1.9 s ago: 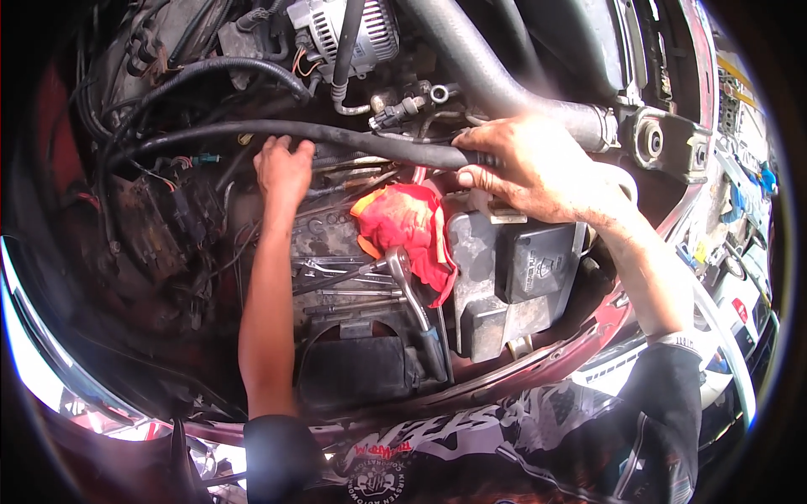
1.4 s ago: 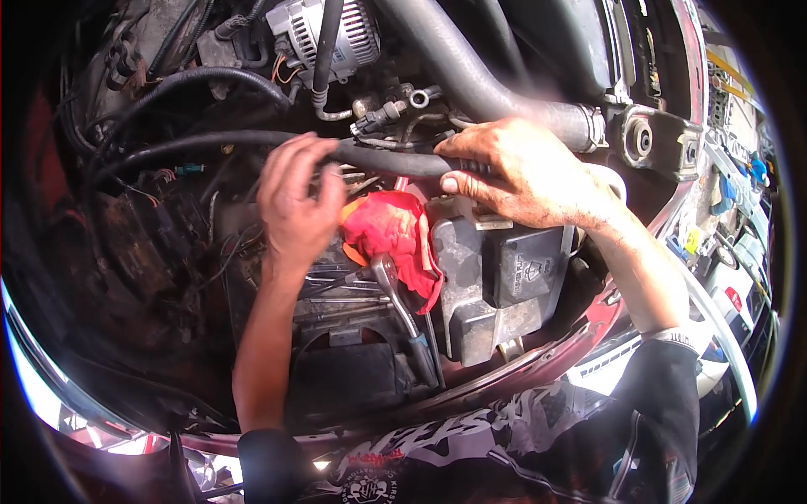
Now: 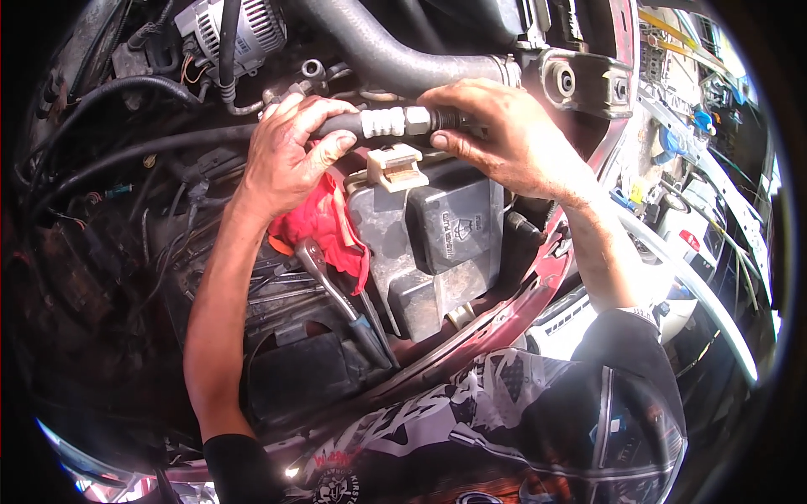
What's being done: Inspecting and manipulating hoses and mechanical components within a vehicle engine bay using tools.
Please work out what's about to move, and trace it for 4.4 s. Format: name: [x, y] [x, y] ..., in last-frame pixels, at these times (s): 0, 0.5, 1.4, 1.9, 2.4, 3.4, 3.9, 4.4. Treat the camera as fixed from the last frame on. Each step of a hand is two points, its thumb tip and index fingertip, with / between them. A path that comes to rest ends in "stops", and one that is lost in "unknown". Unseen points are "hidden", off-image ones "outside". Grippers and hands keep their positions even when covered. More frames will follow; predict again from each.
right hand: [438, 139]/[430, 99] [443, 143]/[442, 106] [420, 132]/[419, 97] [437, 136]/[435, 93] [431, 137]/[431, 101] stops

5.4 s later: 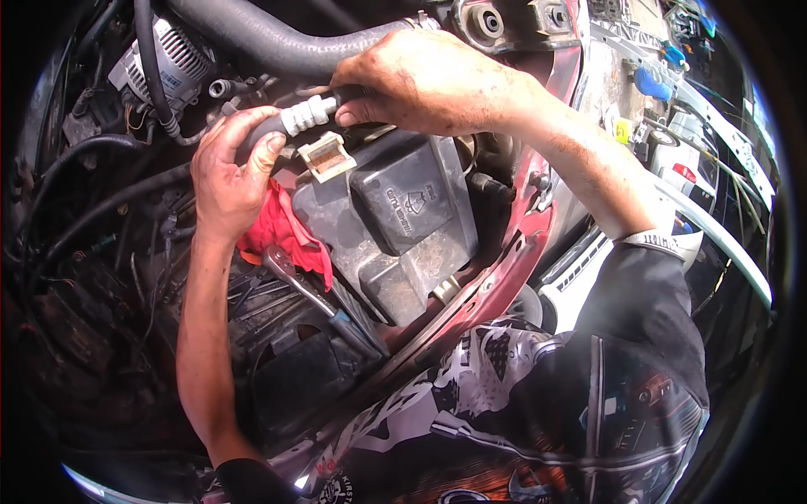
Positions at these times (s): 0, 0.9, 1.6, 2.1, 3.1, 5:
right hand: [359, 127]/[352, 88] [367, 124]/[347, 78] [352, 116]/[356, 82] [356, 119]/[360, 86] [376, 113]/[366, 80] [369, 115]/[362, 83]

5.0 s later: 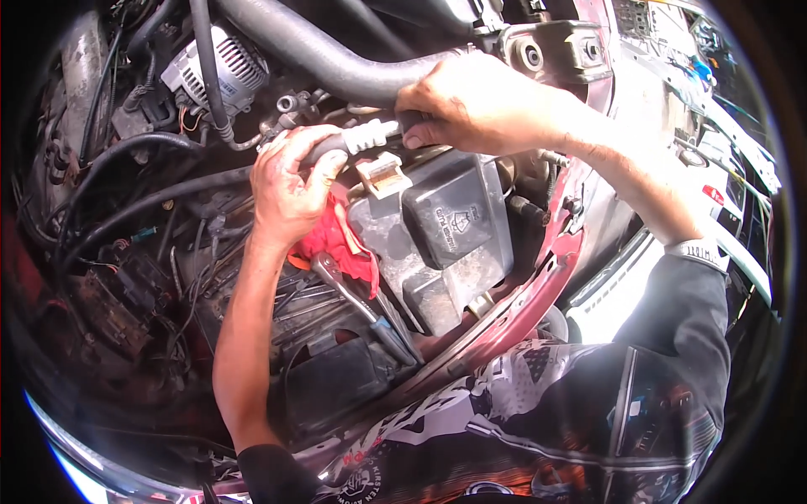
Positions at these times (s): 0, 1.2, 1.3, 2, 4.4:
black rubber hose with silver metal fitting: [332, 145] [335, 142] [334, 141] [334, 141] [348, 129]
left hand: [340, 156]/[335, 135] [343, 153]/[336, 132] [343, 153]/[336, 132] [341, 151]/[335, 130] [352, 138]/[341, 120]

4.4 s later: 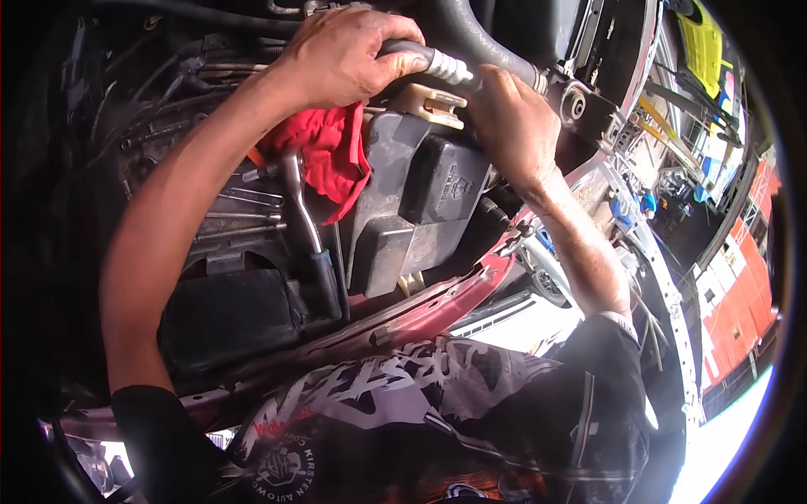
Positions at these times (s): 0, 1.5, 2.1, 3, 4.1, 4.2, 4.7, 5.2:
right hand: [463, 95]/[484, 70] [476, 101]/[473, 89] [475, 96]/[478, 86] [467, 98]/[483, 69] [477, 98]/[470, 75] [475, 101]/[471, 74] [472, 101]/[476, 82] [465, 99]/[480, 78]

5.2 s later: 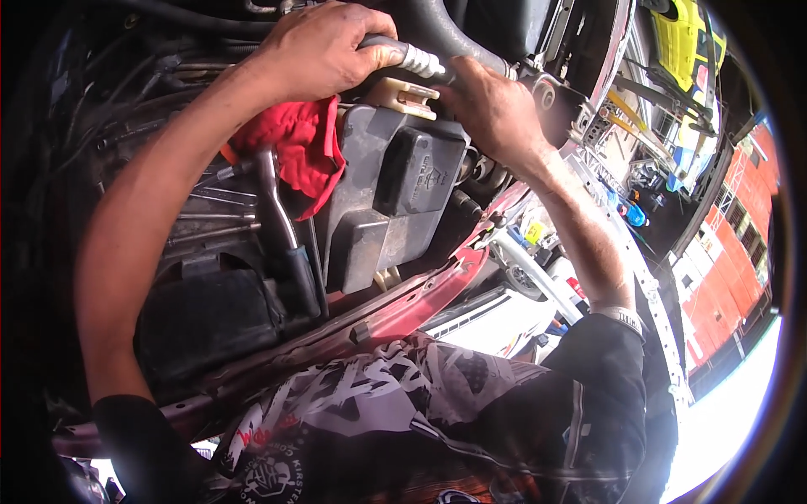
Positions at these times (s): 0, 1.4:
left hand: [401, 53]/[380, 47] [387, 65]/[383, 45]
right hand: [437, 93]/[451, 72] [468, 94]/[482, 56]

